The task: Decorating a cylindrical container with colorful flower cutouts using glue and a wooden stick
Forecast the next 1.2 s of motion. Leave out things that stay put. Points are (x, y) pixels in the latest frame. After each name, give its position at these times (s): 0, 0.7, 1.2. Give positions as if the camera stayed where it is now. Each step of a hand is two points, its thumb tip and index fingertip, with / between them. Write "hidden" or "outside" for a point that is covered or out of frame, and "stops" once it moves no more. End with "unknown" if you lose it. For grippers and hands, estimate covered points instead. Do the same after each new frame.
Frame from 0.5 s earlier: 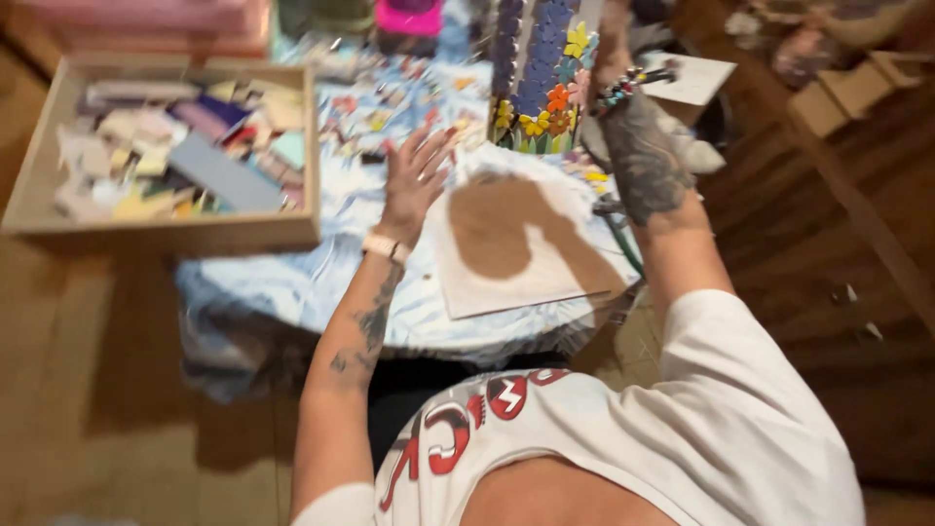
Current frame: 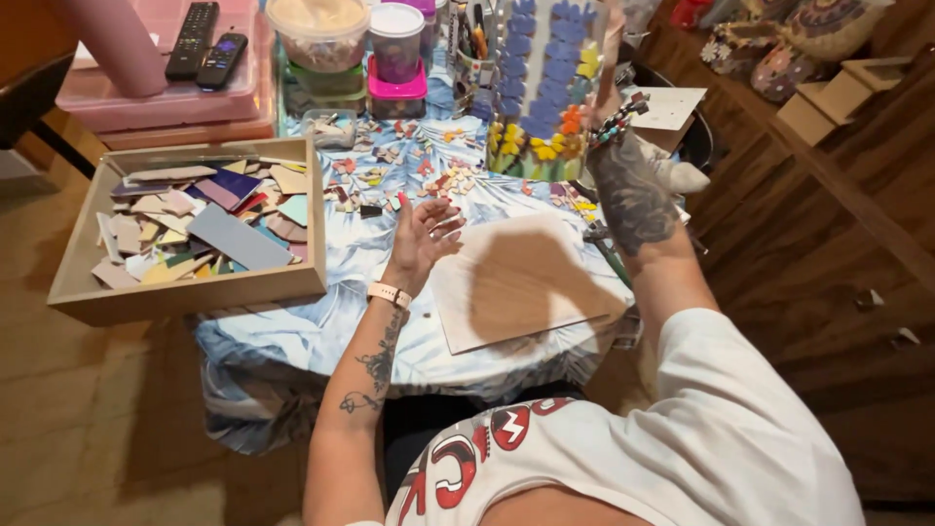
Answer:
cylindrical container with colorful flowers: (545, 91) (533, 80) (518, 124)
right hand: outside/(617, 25) (619, 39)/(607, 79) (559, 45)/(557, 91)

